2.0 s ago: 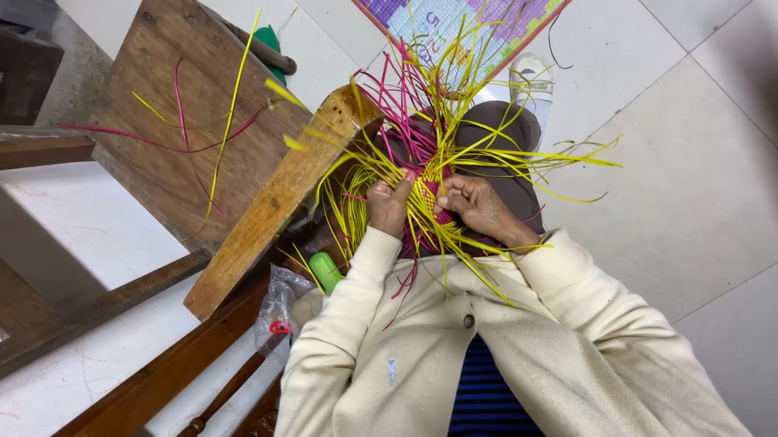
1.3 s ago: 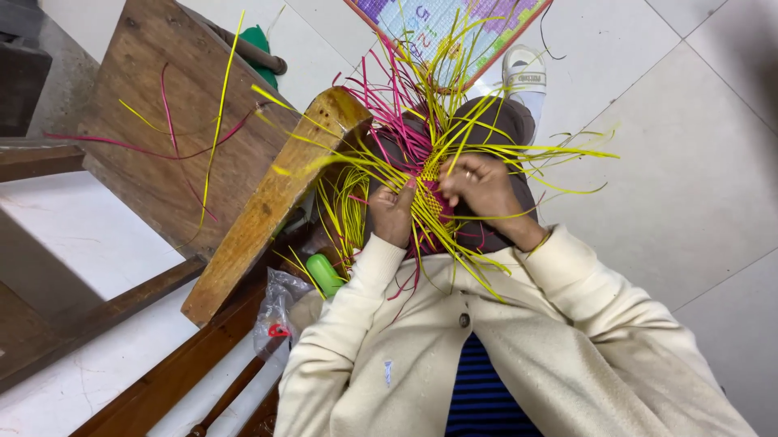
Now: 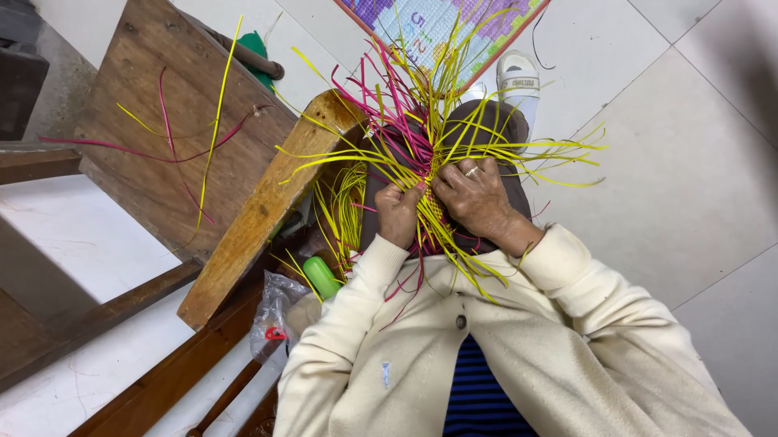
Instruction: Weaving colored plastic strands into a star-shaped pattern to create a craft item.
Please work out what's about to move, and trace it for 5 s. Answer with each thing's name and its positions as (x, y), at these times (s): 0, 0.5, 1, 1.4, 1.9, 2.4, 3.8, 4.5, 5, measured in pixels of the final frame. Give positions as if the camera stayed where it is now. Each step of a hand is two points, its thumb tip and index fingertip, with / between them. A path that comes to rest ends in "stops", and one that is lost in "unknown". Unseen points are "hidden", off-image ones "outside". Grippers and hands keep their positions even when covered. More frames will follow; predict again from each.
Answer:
left hand: (419, 188)/(421, 184) (418, 186)/(420, 184) (417, 186)/(422, 183) (426, 185)/(424, 181) (429, 184)/(426, 179) (426, 184)/(422, 179) (415, 169)/(415, 168) (417, 181)/(413, 176) (423, 186)/(424, 179)
right hand: (439, 183)/(434, 184) (442, 194)/(447, 198) (450, 181)/(451, 182) (439, 234)/(424, 240) (427, 183)/(419, 172) (433, 165)/(433, 169) (431, 166)/(431, 169) (422, 170)/(427, 170) (457, 137)/(461, 137)

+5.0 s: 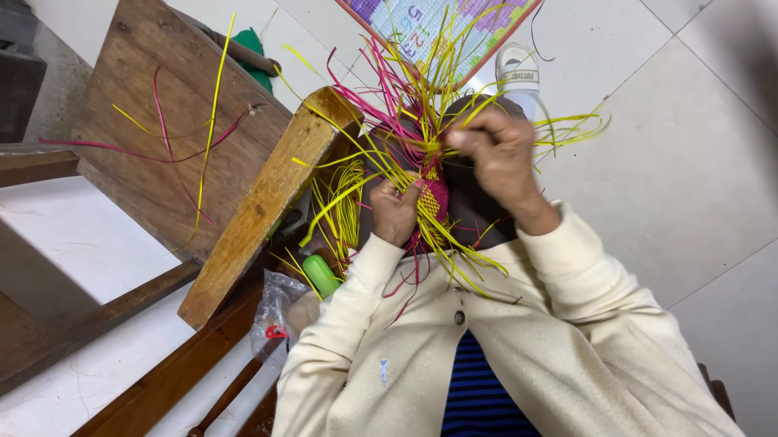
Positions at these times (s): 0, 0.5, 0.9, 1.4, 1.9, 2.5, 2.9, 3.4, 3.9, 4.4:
pink and yellow woven piece: (430, 192) (432, 189) (426, 192) (426, 191) (427, 195) (428, 185) (425, 190) (414, 193) (416, 200) (431, 211)
left hand: (420, 182)/(421, 175) (416, 179)/(417, 172) (416, 180)/(419, 177) (419, 177)/(423, 171) (420, 177)/(427, 172) (413, 176)/(419, 174) (416, 180)/(414, 179) (345, 192)/(346, 191) (348, 244)/(340, 230) (410, 278)/(416, 272)

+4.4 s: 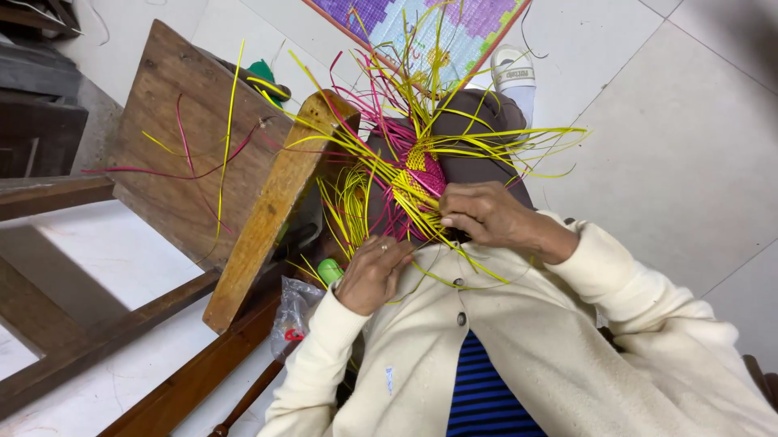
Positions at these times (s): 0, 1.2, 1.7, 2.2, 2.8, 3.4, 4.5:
long yellow plastic strand: hidden (395, 262) (409, 242) (410, 244) (290, 211) (450, 143) (468, 170)
left hand: (408, 255)/(414, 250) (371, 272)/(387, 273) (398, 256)/(403, 253) (396, 262)/(400, 269) (296, 252)/(296, 257) (437, 182)/(446, 182) (440, 162)/(463, 154)
right hand: (440, 220)/(442, 225) (579, 96)/(579, 91) (441, 226)/(426, 216) (434, 221)/(429, 217) (626, 43)/(618, 43) (467, 107)/(468, 104) (450, 159)/(452, 157)

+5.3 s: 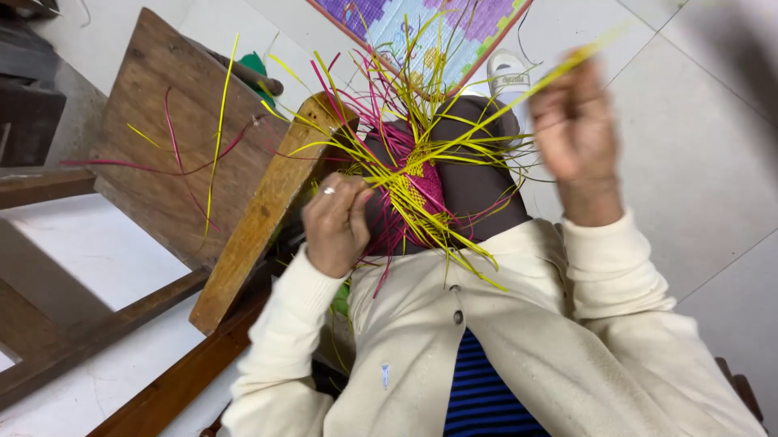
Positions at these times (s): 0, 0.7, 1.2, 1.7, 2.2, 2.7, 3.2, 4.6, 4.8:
pink and yellow woven piece: (415, 185) (407, 180) (409, 175) (398, 183) (397, 184) (396, 181) stops
long yellow plastic strand: (468, 131) (385, 186) hidden hidden hidden hidden hidden hidden hidden
left hand: (365, 188)/(365, 191) (383, 187)/(375, 191) (387, 180)/(380, 196) (384, 185)/(386, 190) (383, 188)/(385, 188) (384, 188)/(386, 187) (383, 188)/(387, 185) (387, 188)/(392, 188) (382, 178)/(384, 183)
right hand: (586, 70)/(579, 55) (410, 196)/(408, 197) (403, 203)/(398, 208) (400, 207)/(393, 185) (401, 202)/(397, 186) (401, 204)/(392, 188) (400, 192)/(394, 198) (400, 189)/(401, 193) (384, 194)/(381, 185)

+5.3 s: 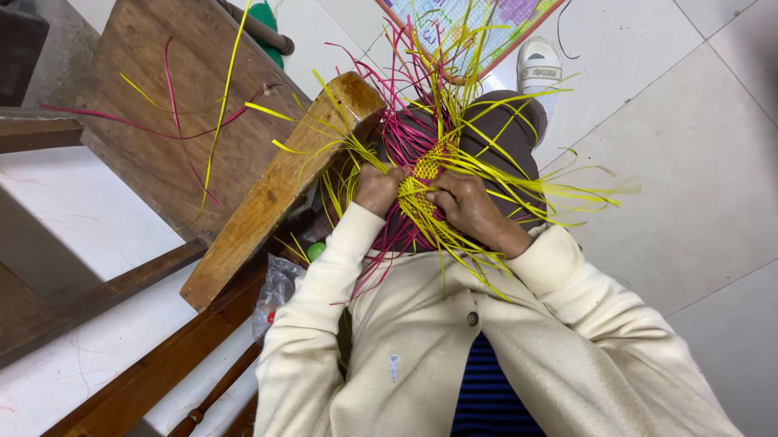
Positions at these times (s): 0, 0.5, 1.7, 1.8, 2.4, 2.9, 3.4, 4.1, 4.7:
left hand: (405, 172)/(409, 176) (410, 172)/(403, 177) (404, 168)/(410, 161) (404, 167)/(410, 157) (400, 175)/(408, 165) (392, 165)/(402, 154) (391, 166)/(405, 155) (402, 185)/(405, 172) (399, 172)/(381, 176)
right hand: (430, 190)/(428, 191) (622, 111)/(624, 89) (426, 189)/(419, 181) (426, 188)/(420, 180) (429, 190)/(420, 180) (430, 191)/(420, 180) (430, 191)/(422, 181) (429, 190)/(421, 183) (424, 187)/(422, 183)

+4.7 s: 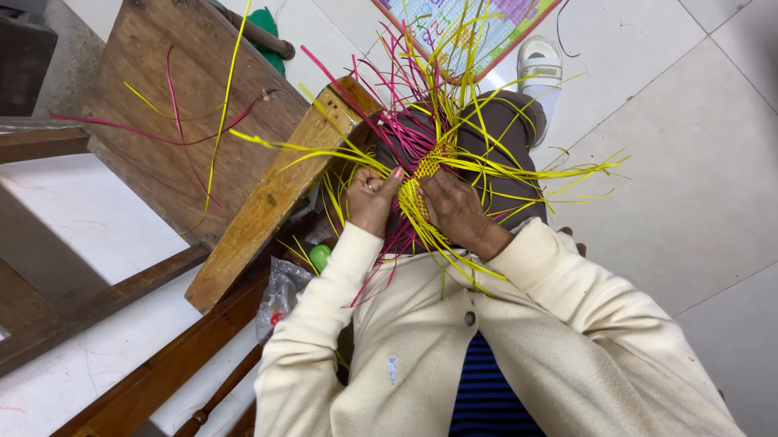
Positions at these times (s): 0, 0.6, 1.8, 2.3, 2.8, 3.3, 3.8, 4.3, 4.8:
pink and yellow woven piece: (419, 183) (424, 182) (426, 179) (429, 197) (428, 189) stops
left hand: (397, 173)/(380, 178) (404, 182)/(405, 178) (409, 181)/(413, 177) (411, 181)/(415, 178) (411, 181)/(415, 178) (406, 180)/(410, 177) (411, 181)/(415, 178) stops
right hand: (421, 189)/(419, 184) (426, 186)/(428, 190) (418, 202)/(412, 199) (414, 168)/(412, 179) (430, 186)/(434, 192) (437, 200)/(437, 207) (435, 190)/(431, 195) (422, 179)/(418, 176) (422, 176)/(419, 180)

